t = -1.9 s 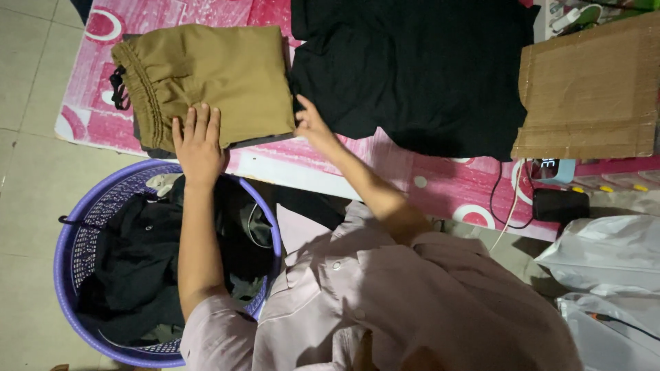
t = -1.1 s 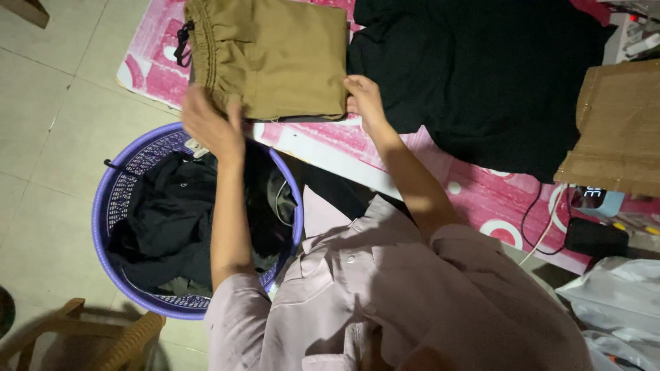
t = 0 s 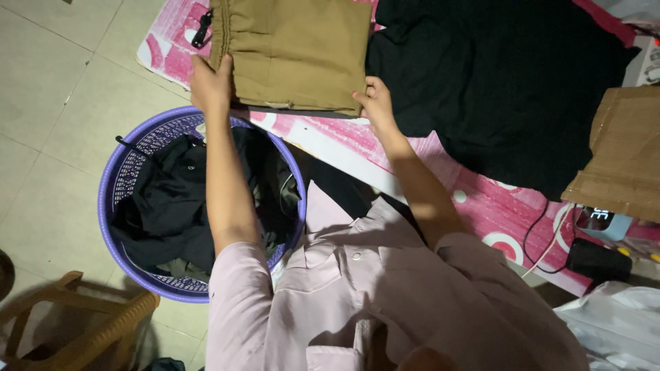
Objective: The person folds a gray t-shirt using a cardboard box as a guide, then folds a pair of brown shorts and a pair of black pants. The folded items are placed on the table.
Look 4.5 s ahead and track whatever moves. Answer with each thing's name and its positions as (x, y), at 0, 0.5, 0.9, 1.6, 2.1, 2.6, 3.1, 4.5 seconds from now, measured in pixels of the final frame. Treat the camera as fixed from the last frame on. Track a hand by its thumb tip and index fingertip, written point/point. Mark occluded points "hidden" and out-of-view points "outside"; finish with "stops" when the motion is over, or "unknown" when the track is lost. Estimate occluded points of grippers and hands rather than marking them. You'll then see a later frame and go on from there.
brown drawstring shorts: (293, 54) (292, 45) (289, 48) (282, 54) (287, 48) (278, 50) (280, 47) (259, 28)
left hand: (229, 54)/(204, 59) (225, 3)/(192, 9) (228, 21)/(199, 23) (255, 74)/(236, 42) (248, 81)/(212, 64) (224, 82)/(198, 55) (247, 69)/(233, 38) (203, 39)/(196, 2)
right hand: (354, 91)/(358, 80) (354, 10)/(351, 16) (356, 16)/(358, 17) (309, 56)/(313, 26) (329, 50)/(328, 27) (337, 71)/(338, 40) (335, 76)/(335, 45) (334, 32)/(333, 40)

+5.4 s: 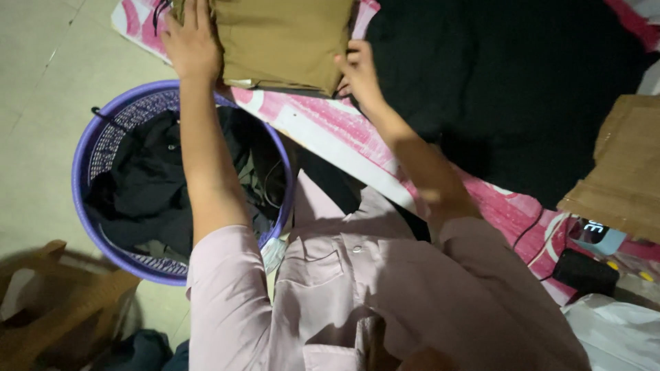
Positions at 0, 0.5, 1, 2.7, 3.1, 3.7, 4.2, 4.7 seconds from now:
brown drawstring shorts: (276, 41) (283, 58) (285, 58) (264, 51) (285, 61) (295, 54) (295, 52) (303, 61)
right hand: (338, 59)/(348, 45) (342, 66)/(339, 82) (341, 74)/(341, 78) (318, 40)/(338, 9) (335, 45)/(339, 16) (345, 32)/(348, 5) (346, 29)/(350, 3) (335, 49)/(337, 16)

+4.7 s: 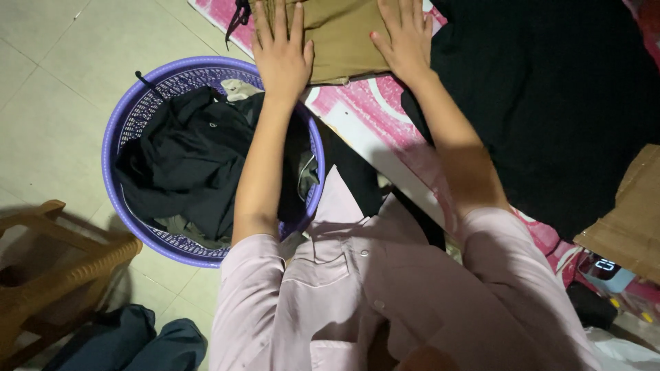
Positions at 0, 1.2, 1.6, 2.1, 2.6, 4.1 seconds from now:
brown drawstring shorts: (338, 39) outside outside outside outside outside
folded gray garment: (356, 78) (256, 53) (233, 0) (259, 27) stops
left hand: (310, 40)/(297, 0) (323, 40)/(322, 5) outside outside outside (577, 337)/outside
right hand: (373, 32)/outside (366, 23)/outside (356, 23)/outside (430, 162)/(437, 147) (428, 159)/(436, 144) (422, 169)/(433, 147)

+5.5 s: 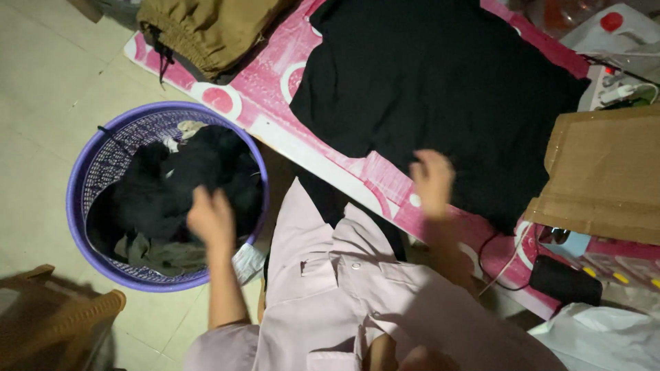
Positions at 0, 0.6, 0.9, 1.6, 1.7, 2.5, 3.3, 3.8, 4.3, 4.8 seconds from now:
black pants with white logo: (175, 191) (380, 192) (434, 215) (396, 145) (397, 143) (271, 131) (341, 185) (328, 195) (347, 215) (367, 209)
left hand: (223, 193)/(213, 197) (354, 214)/(343, 168) (349, 225)/(355, 202) (305, 110)/(290, 80) (304, 108)/(290, 81) (132, 88)/(106, 42) (285, 96)/(272, 48) (299, 137)/(315, 124) (315, 193)/(335, 175) (313, 152)/(312, 138)
right hand: (412, 169)/(416, 158) (495, 179)/(473, 158) (547, 142)/(533, 124) (394, 156)/(391, 150) (355, 178)/(347, 163) (351, 156)/(348, 148) (447, 191)/(466, 184) (430, 159)/(429, 146) (439, 195)/(428, 183) (490, 198)/(486, 186)

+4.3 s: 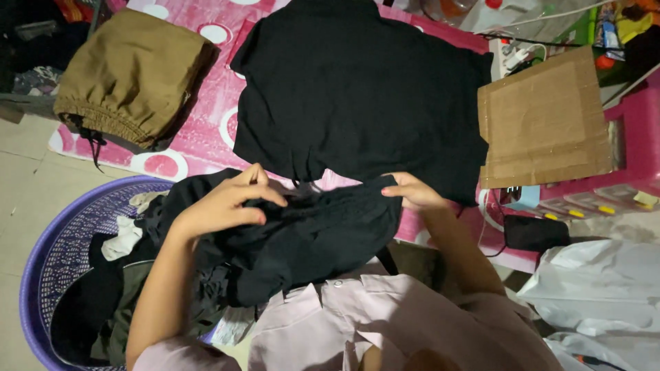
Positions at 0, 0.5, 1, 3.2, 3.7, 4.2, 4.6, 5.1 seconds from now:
black pants with white logo: (304, 235) (314, 222) (345, 215) (398, 119) (330, 146) (314, 181) (330, 177) (321, 178)
left hand: (267, 225)/(280, 202) (251, 188)/(245, 176) (389, 144)/(393, 126) (192, 207)/(191, 192) (178, 234)/(165, 238) (202, 278)/(154, 283) (136, 301)/(131, 305) (217, 262)/(209, 249)
right hand: (385, 190)/(374, 184) (423, 178)/(417, 169) (435, 133)/(418, 107) outside (498, 44)/(507, 20) (382, 138)/(379, 124) (309, 181)/(301, 169) (238, 285)/(224, 256)

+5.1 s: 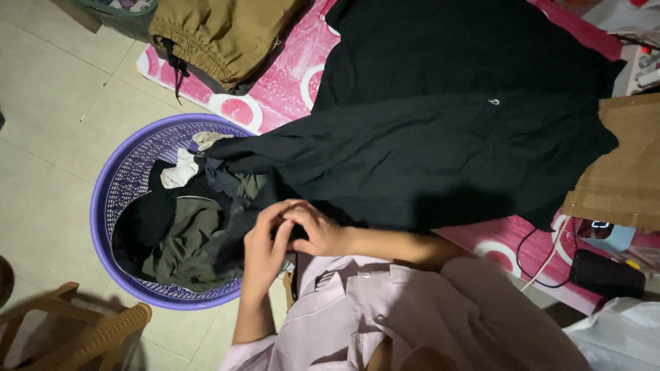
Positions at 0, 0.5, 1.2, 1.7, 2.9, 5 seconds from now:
black pants with white logo: (407, 165) (417, 163) (417, 166) (415, 164) (376, 178) (360, 177)
left hand: (280, 219)/(275, 205) (223, 150)/(222, 150) (253, 233)/(261, 236) (228, 207)/(221, 196) (147, 207)/(142, 203) unknown
right hand: (291, 245)/(287, 214) (310, 261)/(304, 254) (286, 225)/(285, 223) (295, 239)/(290, 236) (521, 135)/(515, 114) (628, 114)/(632, 108)

